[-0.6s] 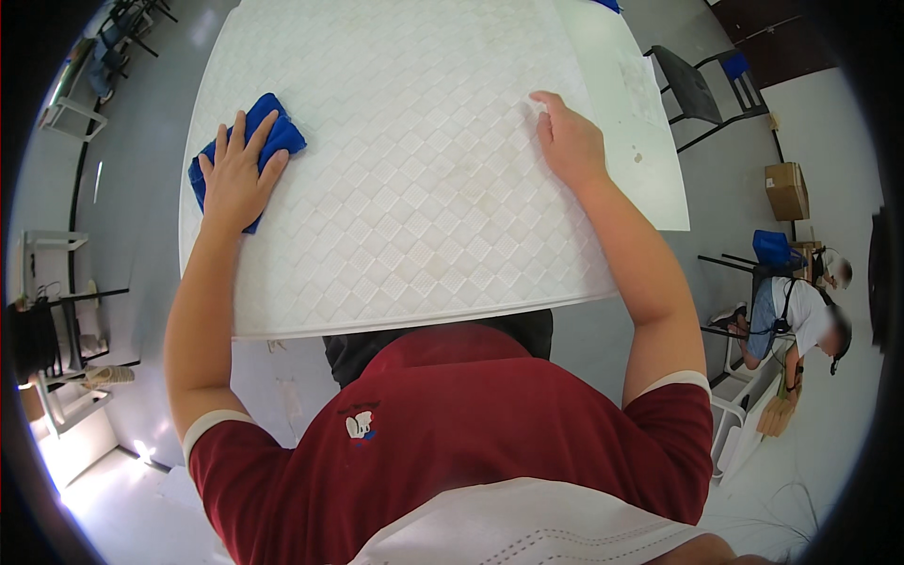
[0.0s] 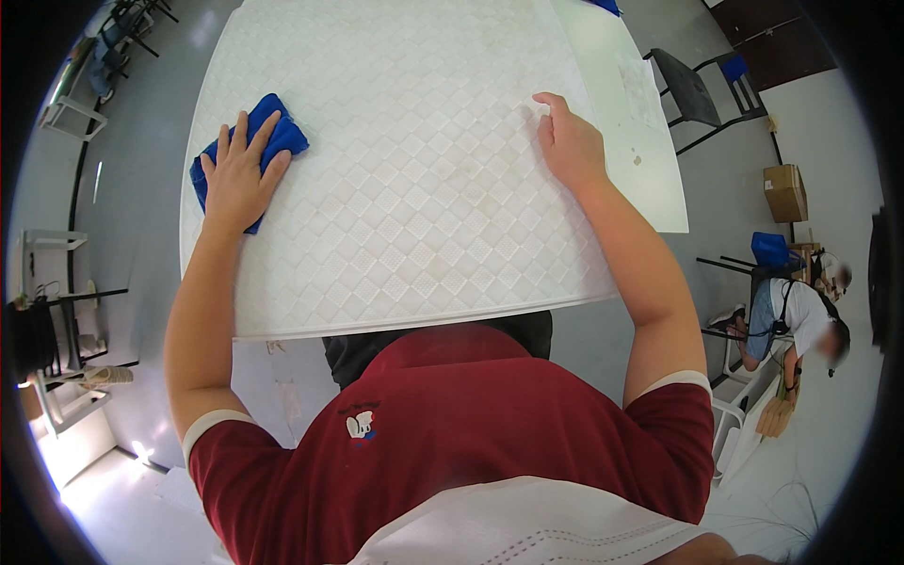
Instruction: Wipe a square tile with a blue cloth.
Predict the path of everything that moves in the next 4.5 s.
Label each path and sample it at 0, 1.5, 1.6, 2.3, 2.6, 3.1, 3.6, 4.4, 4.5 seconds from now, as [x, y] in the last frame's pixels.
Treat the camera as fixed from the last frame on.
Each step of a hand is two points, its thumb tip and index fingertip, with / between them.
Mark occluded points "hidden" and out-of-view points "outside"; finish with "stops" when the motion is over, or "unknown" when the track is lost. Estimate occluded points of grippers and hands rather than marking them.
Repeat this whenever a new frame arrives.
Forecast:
folded blue cloth: hidden hidden hidden hidden hidden [252, 151] [243, 145] [232, 116] [232, 116]
right hand: [543, 120]/[536, 104] [545, 122]/[535, 107] [546, 123]/[536, 108] [546, 119]/[534, 107] [541, 128]/[523, 111] [536, 143]/[518, 124] [545, 274]/[530, 241] [533, 222]/[522, 195] [525, 208]/[510, 178]

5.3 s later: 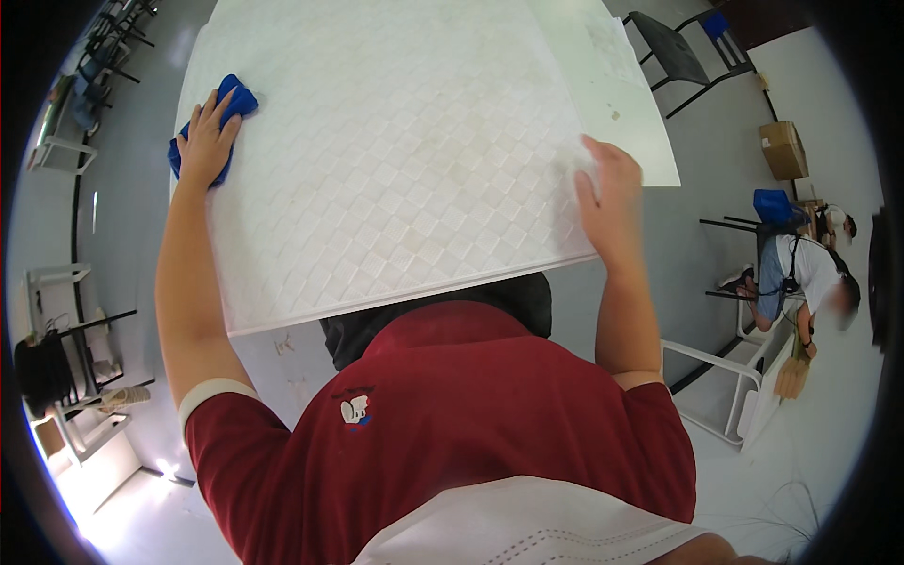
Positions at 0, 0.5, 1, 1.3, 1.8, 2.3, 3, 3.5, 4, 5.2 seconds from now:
folded blue cloth: [213, 127] [338, 93] [432, 115] [431, 115] [431, 114] [429, 113] [299, 156] [300, 155] [293, 145] [440, 146]
left hand: [236, 118]/[229, 91] [365, 66]/[352, 48] [477, 139]/[485, 90] [481, 139]/[485, 92] [480, 136]/[485, 90] [474, 136]/[481, 91] [331, 163]/[333, 118] [333, 176]/[340, 126] [323, 159]/[332, 116] [469, 179]/[498, 132]
right hand: [577, 173]/[580, 137] [591, 196]/[600, 166] [596, 201]/[604, 172] [596, 203]/[604, 174] [595, 201]/[604, 172] [594, 194]/[603, 165] unknown

